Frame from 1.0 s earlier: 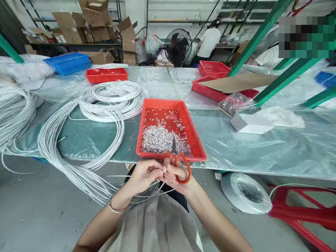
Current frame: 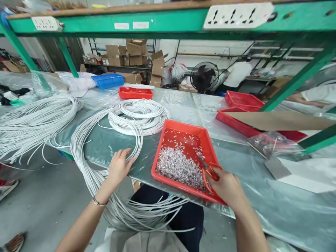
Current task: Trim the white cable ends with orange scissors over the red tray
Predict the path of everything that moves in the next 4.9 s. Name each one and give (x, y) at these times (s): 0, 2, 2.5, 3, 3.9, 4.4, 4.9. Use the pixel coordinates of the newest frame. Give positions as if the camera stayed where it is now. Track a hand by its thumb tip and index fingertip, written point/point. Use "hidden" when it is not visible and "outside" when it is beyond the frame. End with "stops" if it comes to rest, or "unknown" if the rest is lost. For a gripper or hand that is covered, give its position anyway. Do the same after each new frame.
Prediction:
orange-handled scissors: (208, 174) (206, 192) (203, 186) (210, 180) (199, 211) (200, 199) (198, 198)
long bundle of white cables: (87, 172) (93, 175) (96, 164) (98, 159) stops
left hand: (135, 159)/(133, 154) (188, 191)/(185, 195) (186, 189)/(184, 191) (182, 184)/(184, 189) (179, 191)/(176, 191) (183, 193)/(182, 196) (179, 189)/(180, 191)
right hand: (205, 173)/(213, 181) (185, 189)/(189, 194) (184, 183)/(190, 188) (198, 175)/(201, 182) (197, 213)/(192, 204) (180, 190)/(183, 192) (178, 191)/(181, 194)

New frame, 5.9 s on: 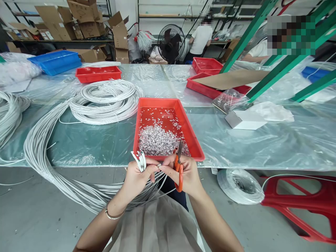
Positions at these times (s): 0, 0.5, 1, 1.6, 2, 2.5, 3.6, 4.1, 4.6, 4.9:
orange-handled scissors: (178, 166) (179, 133) (151, 180) (166, 169) (173, 184) (175, 184) (178, 166) (179, 162) (188, 146) (181, 135)
long bundle of white cables: (49, 174) (47, 178) (40, 185) (35, 199) (39, 190) (41, 184) (40, 185) (42, 180) stops
left hand: (160, 165)/(160, 169) (151, 156)/(151, 156) (135, 155)/(134, 154) (145, 169)/(143, 169) (155, 172)/(153, 172) (156, 170)/(154, 170) (162, 174)/(160, 178) (162, 171)/(161, 173) (165, 173)/(165, 174) (156, 173)/(157, 174)
right hand: (159, 167)/(164, 170) (172, 139)/(170, 140) (137, 173)/(137, 178) (156, 174)/(161, 168) (174, 196)/(169, 181) (173, 192)/(172, 184) (161, 171)/(165, 178) (165, 162)/(167, 174) (177, 143)/(178, 150) (179, 143)/(179, 135)

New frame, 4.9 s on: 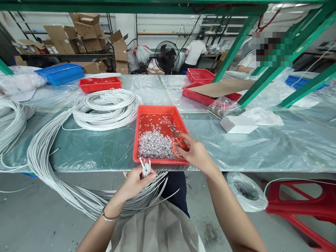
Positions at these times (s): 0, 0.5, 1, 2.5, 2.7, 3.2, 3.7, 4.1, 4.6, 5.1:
orange-handled scissors: (177, 139) (185, 179) (184, 181) (184, 166) (186, 161) (182, 164) (179, 176) (174, 175) (178, 176) (174, 175)
long bundle of white cables: (52, 181) (52, 186) (53, 182) (57, 177) (58, 176) (59, 174) (54, 180) stops
left hand: (155, 175)/(156, 176) (153, 176)/(154, 172) (161, 179)/(156, 180) (163, 175)/(163, 180) (161, 174)/(161, 176) (164, 171)/(162, 180) (162, 174)/(161, 176) (160, 173)/(159, 178) (162, 171)/(161, 176) (160, 173)/(160, 175)
right hand: (176, 146)/(176, 139) (182, 193)/(173, 174) (184, 188)/(174, 175) (166, 169)/(172, 170) (168, 166)/(170, 168) (165, 170)/(168, 171) (168, 174)/(169, 179) (163, 175)/(164, 181) (166, 173)/(171, 180) (173, 172)/(167, 177)

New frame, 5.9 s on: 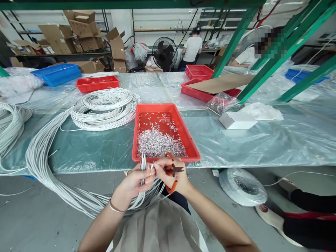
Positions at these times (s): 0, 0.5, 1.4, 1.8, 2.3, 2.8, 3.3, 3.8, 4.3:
orange-handled scissors: (172, 172) (174, 138) (178, 185) (180, 187) (186, 185) (183, 186) (186, 185) (187, 182) (185, 175)
long bundle of white cables: (51, 182) (48, 184) (52, 187) (55, 185) (57, 186) (61, 183) (62, 183) (62, 182) (59, 178)
left hand: (153, 171)/(151, 176) (160, 174)/(161, 175) (158, 179)/(159, 176) (156, 179)/(156, 188) (157, 180)/(154, 191) (160, 179)/(162, 186) (159, 180)/(164, 183) (160, 177)/(162, 179) (161, 176)/(162, 184)
right hand: (154, 164)/(153, 172) (171, 141)/(173, 141) (181, 190)/(170, 179) (184, 192)/(171, 179) (173, 190)/(170, 179) (165, 180)/(165, 179) (167, 179)/(169, 186) (167, 179)/(169, 179) (162, 177)/(167, 179)

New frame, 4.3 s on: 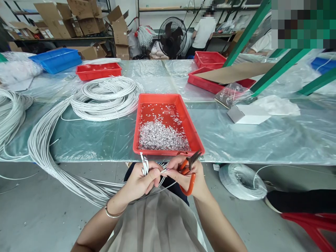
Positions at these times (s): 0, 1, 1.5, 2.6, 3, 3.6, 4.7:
orange-handled scissors: (187, 169) (191, 167) (177, 181) (171, 170) (174, 161) (176, 167) (185, 169)
long bundle of white cables: (52, 168) (53, 167) (49, 177) (48, 173) (49, 169) (46, 178) (48, 176)
left hand: (162, 169)/(162, 177) (152, 169)/(152, 170) (159, 173)/(159, 174) (156, 176)/(155, 185) (155, 164)/(156, 165) (149, 162)/(147, 160) (153, 166)/(156, 166)
right hand: (163, 170)/(167, 172) (182, 172)/(183, 164) (176, 186)/(173, 183) (153, 177)/(162, 175) (157, 160)/(164, 162) (175, 176)/(168, 161) (167, 168)/(170, 166)

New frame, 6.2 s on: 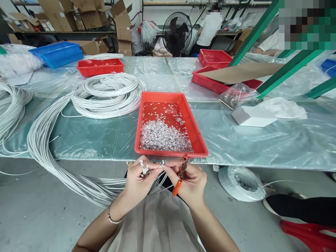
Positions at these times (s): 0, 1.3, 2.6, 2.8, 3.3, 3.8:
orange-handled scissors: (181, 174) (195, 136) (191, 129) (175, 166) (174, 164) (187, 146)
long bundle of white cables: (52, 168) (49, 167) (47, 167) (48, 168) (48, 169) (47, 172)
left hand: (159, 168)/(162, 168) (156, 163)/(158, 168) (153, 155)/(154, 159) (152, 156)/(155, 161) (159, 163)/(159, 166) (156, 160)/(157, 164)
right hand: (165, 168)/(164, 169) (183, 141)/(182, 138) (182, 141)/(185, 127) (174, 172)/(169, 156) (167, 161)/(163, 164) (181, 145)/(190, 151)

